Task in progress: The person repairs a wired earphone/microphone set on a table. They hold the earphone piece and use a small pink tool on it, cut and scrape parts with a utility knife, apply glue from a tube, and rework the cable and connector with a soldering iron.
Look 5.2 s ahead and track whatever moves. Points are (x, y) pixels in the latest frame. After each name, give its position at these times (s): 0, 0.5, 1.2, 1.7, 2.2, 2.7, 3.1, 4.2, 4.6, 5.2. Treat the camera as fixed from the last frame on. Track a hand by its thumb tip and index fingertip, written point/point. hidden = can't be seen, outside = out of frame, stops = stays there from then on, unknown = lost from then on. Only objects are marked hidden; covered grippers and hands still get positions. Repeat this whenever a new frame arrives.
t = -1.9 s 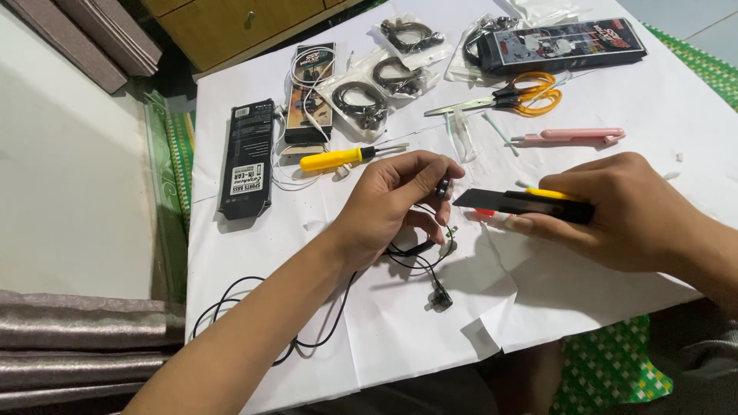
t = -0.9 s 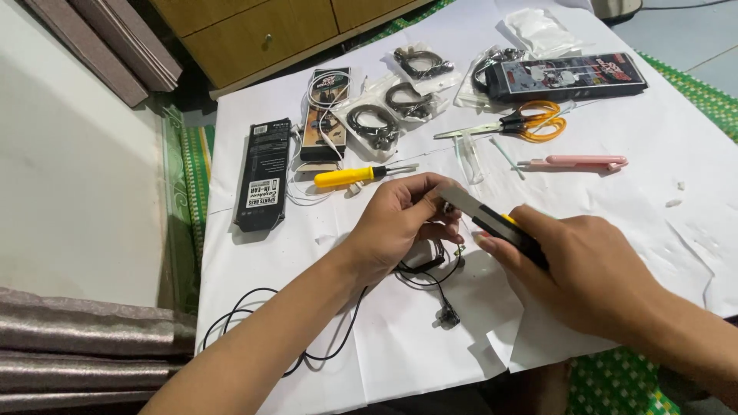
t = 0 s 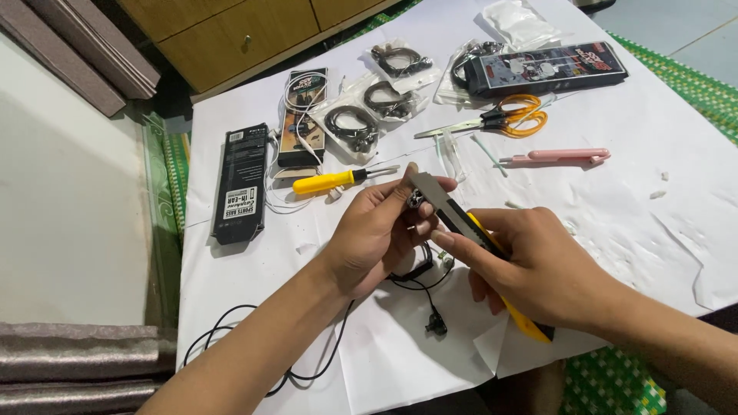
yellow and black utility knife: (482, 244) (478, 242) (472, 247) (473, 248) (473, 251) (471, 247) (505, 231) (511, 218) (505, 224) (497, 246)
small black earbud shell: (415, 198) (414, 201) (412, 205) (412, 209) (412, 211) (416, 210) (444, 197) (451, 212) (439, 194) (441, 195)
left hand: (411, 168)/(450, 182) (414, 172)/(449, 188) (413, 201)/(449, 161) (414, 200)/(447, 160) (413, 200)/(446, 160) (408, 210)/(441, 166) (434, 197)/(448, 188) (447, 226)/(454, 204) (439, 207)/(435, 192) (441, 207)/(442, 196)
right hand: (442, 244)/(467, 281) (450, 241)/(463, 279) (444, 241)/(463, 280) (444, 241)/(466, 284) (442, 242)/(465, 286) (445, 241)/(466, 284) (465, 211)/(460, 233) (469, 216)/(460, 222) (489, 208)/(478, 234) (473, 221)/(466, 254)

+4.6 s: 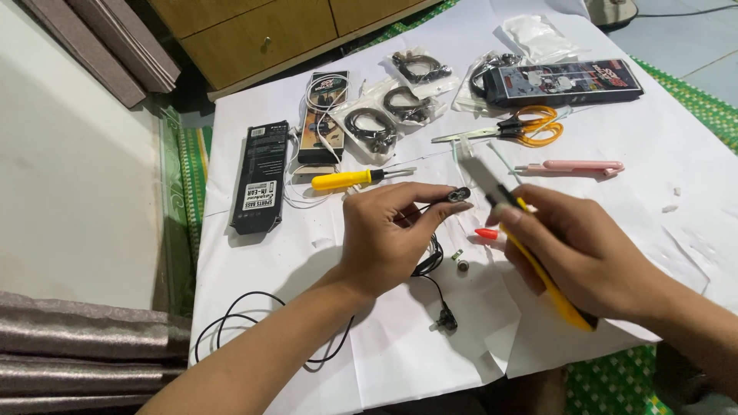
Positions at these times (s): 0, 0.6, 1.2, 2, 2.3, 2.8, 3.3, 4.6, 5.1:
yellow and black utility knife: (521, 228) (512, 249) (506, 253) (497, 247) (495, 248) (494, 254) (493, 259) stops
small black earbud shell: (459, 195) (461, 196) (457, 198) (456, 192) (447, 190) (444, 197) (437, 202) stops
black wired earphones: (429, 263) (430, 262) (433, 260) (427, 268) (431, 278) (430, 280) (443, 292) stops
left hand: (458, 207)/(455, 192) (460, 207)/(462, 197) (458, 210)/(457, 195) (448, 187)/(457, 196) (441, 180)/(457, 190) (438, 184)/(456, 195) (433, 183)/(467, 197) (433, 183)/(452, 207) (431, 180)/(470, 202)
right hand: (507, 211)/(493, 237) (490, 224)/(481, 255) (482, 227)/(480, 258) (480, 220)/(475, 252) (477, 223)/(470, 253) (472, 228)/(469, 262) (470, 233)/(464, 265) stops

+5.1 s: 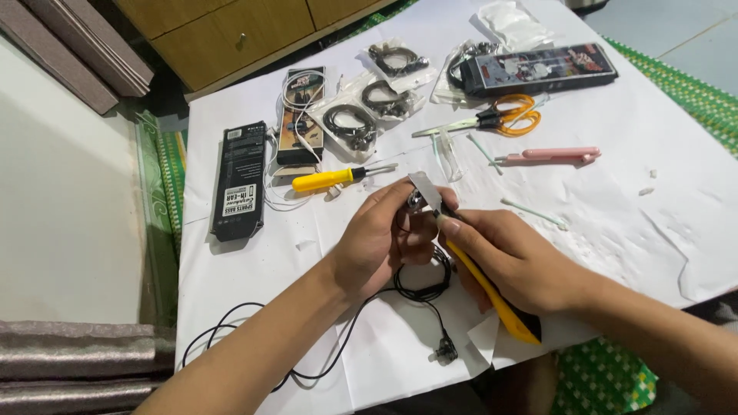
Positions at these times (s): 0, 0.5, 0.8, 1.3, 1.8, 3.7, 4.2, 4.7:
left hand: (412, 180)/(451, 200) (416, 178)/(445, 190) (420, 183)/(454, 201) (415, 184)/(443, 196) (419, 185)/(442, 195) (409, 182)/(416, 203) (416, 184)/(423, 203) (415, 178)/(422, 197)
right hand: (450, 225)/(446, 267) (449, 218)/(457, 265) (454, 227)/(443, 262) (448, 229)/(427, 253) (453, 232)/(430, 234) unknown

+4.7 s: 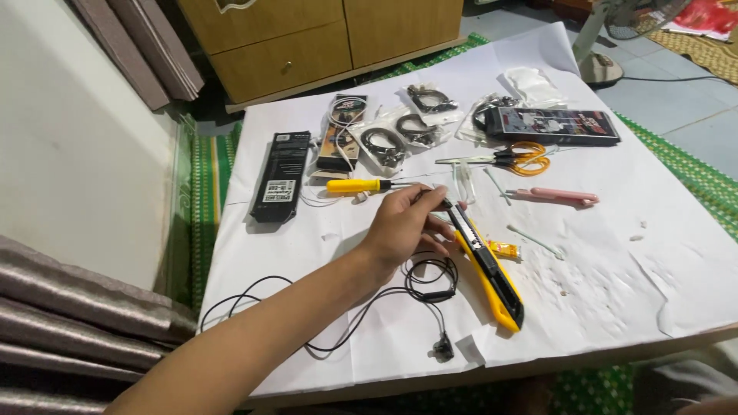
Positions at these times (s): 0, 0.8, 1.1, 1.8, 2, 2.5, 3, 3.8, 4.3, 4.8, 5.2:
yellow and black utility knife: (484, 263) (536, 229) (537, 239) (551, 304) (536, 341) (521, 320) (515, 313) (514, 283) (515, 275) (537, 293) (575, 299)
small black earbud shell: (444, 204) (458, 200) (456, 197) (451, 196) (453, 198) (461, 205) (461, 206) (461, 205) (463, 206) (462, 207) (467, 211)
left hand: (441, 189)/(443, 206) (448, 195)/(461, 197) (447, 190)/(461, 200) (442, 190)/(455, 199) (444, 192)/(456, 200) (452, 200)/(462, 209) (453, 199)/(461, 211) (451, 199)/(462, 209) (452, 200)/(462, 210) (454, 201)/(463, 211) (459, 205)/(466, 216)

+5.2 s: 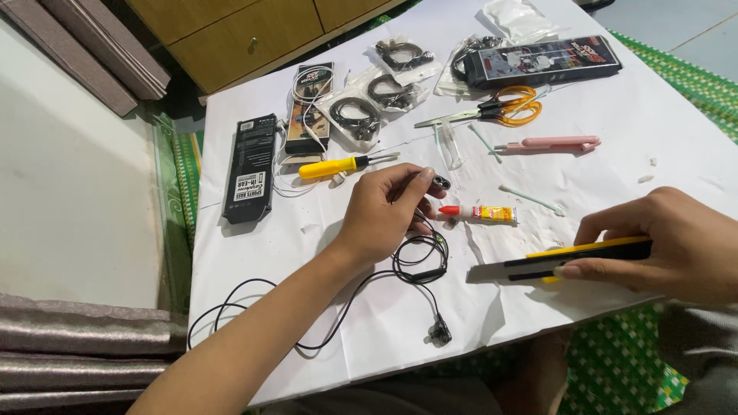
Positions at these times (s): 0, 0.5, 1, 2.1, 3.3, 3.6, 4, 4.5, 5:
yellow and black utility knife: (577, 259) (589, 287) (599, 290) (595, 274) (537, 184) stops
small black earbud shell: (441, 181) (443, 183) (454, 203) hidden (410, 196) (410, 196) (410, 196) (410, 196) (422, 187)
left hand: (430, 175)/(442, 186) (432, 176)/(444, 188) (448, 194)/(452, 195) (469, 243)/(467, 228) (450, 195)/(444, 197) (452, 205)/(445, 206) (459, 207)/(452, 210) (430, 220)/(415, 207) (421, 181)/(413, 192)
right hand: (573, 275)/(591, 278) (590, 309)/(603, 307) (598, 308)/(626, 315) (601, 292)/(614, 297) (498, 238)/(491, 201) (507, 228)/(498, 212) (507, 230)/(501, 214) (514, 220)/(505, 199) (497, 183)/(502, 171)

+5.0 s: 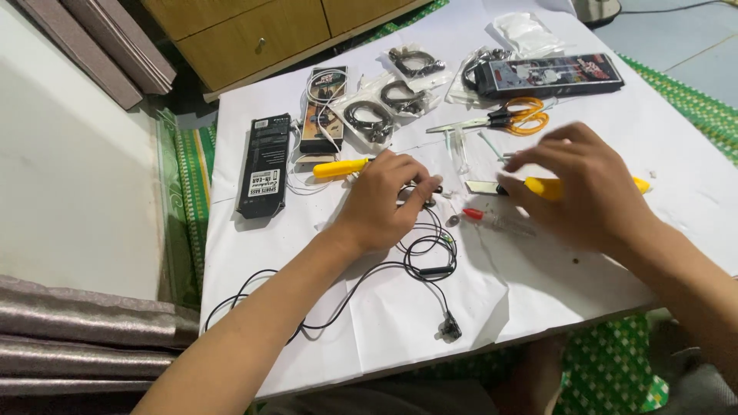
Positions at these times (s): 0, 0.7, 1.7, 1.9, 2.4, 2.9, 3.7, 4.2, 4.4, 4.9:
yellow and black utility knife: (553, 188) (553, 188) (533, 201) (537, 197) (526, 198) (538, 190) (557, 179) (546, 173) stops
small black earbud shell: (436, 188) (414, 164) (447, 184) (448, 178) (442, 181) (444, 175) (421, 153) (448, 204) (445, 202) (479, 199)
left hand: (435, 182)/(426, 193) (407, 161)/(409, 170) (443, 188)/(437, 193) (437, 186)/(440, 187) (435, 191)/(437, 188) (434, 188)/(437, 187) (419, 165)/(418, 166) (437, 211)/(442, 203) (433, 211)/(442, 199) (464, 209)/(466, 200)
right hand: (507, 186)/(512, 176) (506, 173)/(518, 130) (525, 221)/(518, 207) (526, 217)/(524, 197) (521, 211)/(518, 191) (535, 192)/(531, 177) (539, 178)/(551, 158) (516, 213)/(523, 199) (515, 211)/(522, 194) (485, 247)/(490, 226)

